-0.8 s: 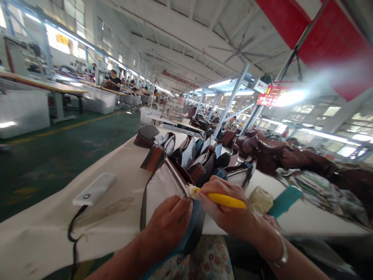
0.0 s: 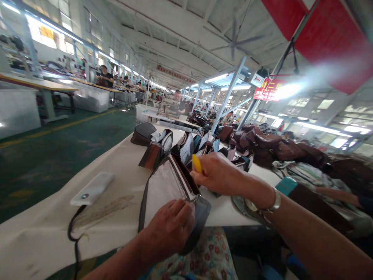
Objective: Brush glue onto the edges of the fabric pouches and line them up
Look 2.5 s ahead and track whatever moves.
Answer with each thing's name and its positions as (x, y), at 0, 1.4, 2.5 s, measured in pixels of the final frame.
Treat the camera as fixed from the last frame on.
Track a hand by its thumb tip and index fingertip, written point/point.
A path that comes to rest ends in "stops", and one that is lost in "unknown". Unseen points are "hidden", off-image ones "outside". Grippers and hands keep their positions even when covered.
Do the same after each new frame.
yellow-handled glue brush: (197, 164) (188, 181) (240, 200)
pouch with blue patterned lining: (172, 202) (143, 219) (124, 200)
left hand: (192, 216)/(194, 219) (148, 188)/(152, 199) (96, 189)/(72, 185)
right hand: (194, 172)/(199, 177) (178, 174)/(177, 177) (232, 199)/(232, 194)

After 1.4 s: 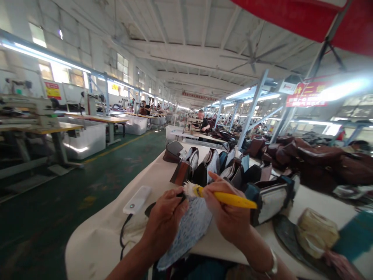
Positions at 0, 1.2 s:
yellow-handled glue brush: (220, 198) (281, 226)
pouch with blue patterned lining: (184, 227) (167, 209)
left hand: (187, 200)/(189, 211) (151, 197)/(137, 193)
right hand: (211, 190)/(211, 193) (270, 223)/(270, 218)

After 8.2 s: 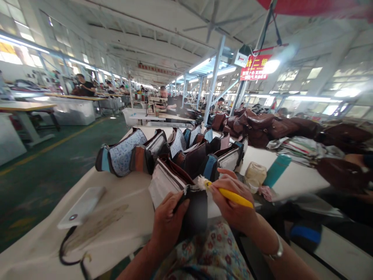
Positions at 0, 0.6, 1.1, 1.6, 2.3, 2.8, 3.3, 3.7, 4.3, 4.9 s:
yellow-handled glue brush: (225, 194) (208, 186) (224, 171) (227, 174) (216, 193) (218, 194) (195, 212) (152, 203) (173, 172) (164, 182)
black pouch with plain light blue lining: (178, 196) (178, 197) (178, 200) (180, 201) (177, 200) (177, 201) (134, 239) (99, 279) (121, 253) (117, 251)
left hand: (187, 202)/(189, 195) (189, 202)/(190, 199) (186, 204)/(188, 204) (190, 206)/(192, 198) (198, 218)/(202, 212) (192, 224)/(198, 219) (126, 210)/(132, 210) (111, 226)/(115, 216) (127, 210)/(132, 208) (125, 204)/(128, 205)
right hand: (211, 191)/(210, 193) (204, 180)/(204, 186) (204, 170)/(206, 177) (216, 170)/(218, 176) (205, 191)/(206, 194) (208, 198)/(207, 200) (208, 198)/(200, 207) (175, 186)/(163, 190) (155, 169)/(164, 178) (148, 180)/(154, 186)

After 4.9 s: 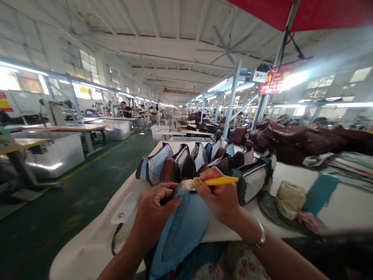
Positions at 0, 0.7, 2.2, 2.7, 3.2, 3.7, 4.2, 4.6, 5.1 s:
yellow-handled glue brush: (210, 182) (274, 210) (305, 198) (307, 201) (282, 173) (235, 168) (227, 175) (237, 173) (234, 186)
black pouch with plain light blue lining: (178, 229) (206, 208) hidden hidden (200, 194) stops
left hand: (180, 197)/(180, 199) (183, 173)/(179, 173) unknown
right hand: (199, 180)/(202, 184) (279, 205)/(283, 220) (296, 192)/(299, 196) (300, 193)/(302, 202) (269, 168)/(272, 174) (224, 165)/(227, 171) (223, 171)/(225, 175) (226, 170)/(227, 174) (223, 181)/(224, 184)

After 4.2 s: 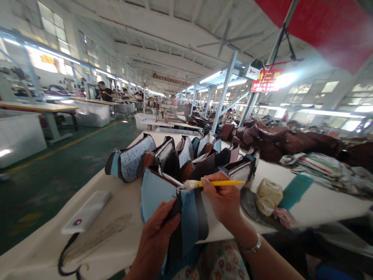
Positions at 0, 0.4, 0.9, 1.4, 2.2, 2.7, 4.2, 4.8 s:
yellow-handled glue brush: (213, 184) (225, 182) (221, 203) (245, 188) (207, 191) (230, 232) (157, 199) (134, 262)
black pouch with plain light blue lining: (174, 212) (176, 213) (175, 211) (174, 211) (178, 216) (170, 231) (133, 259) (135, 254)
left hand: (180, 215)/(180, 200) (180, 216)/(178, 201) (185, 217)/(190, 202) (190, 223)/(198, 208) (202, 234)/(208, 225) (153, 228)/(158, 217) (120, 217)/(117, 238) (120, 224)/(119, 237)
right hand: (208, 177)/(210, 183) (212, 177)/(213, 181) (207, 194)/(208, 200) (220, 182)/(223, 189) (210, 193)/(214, 197) (234, 211)/(233, 218) (146, 195)/(148, 201) (130, 243)/(130, 254)

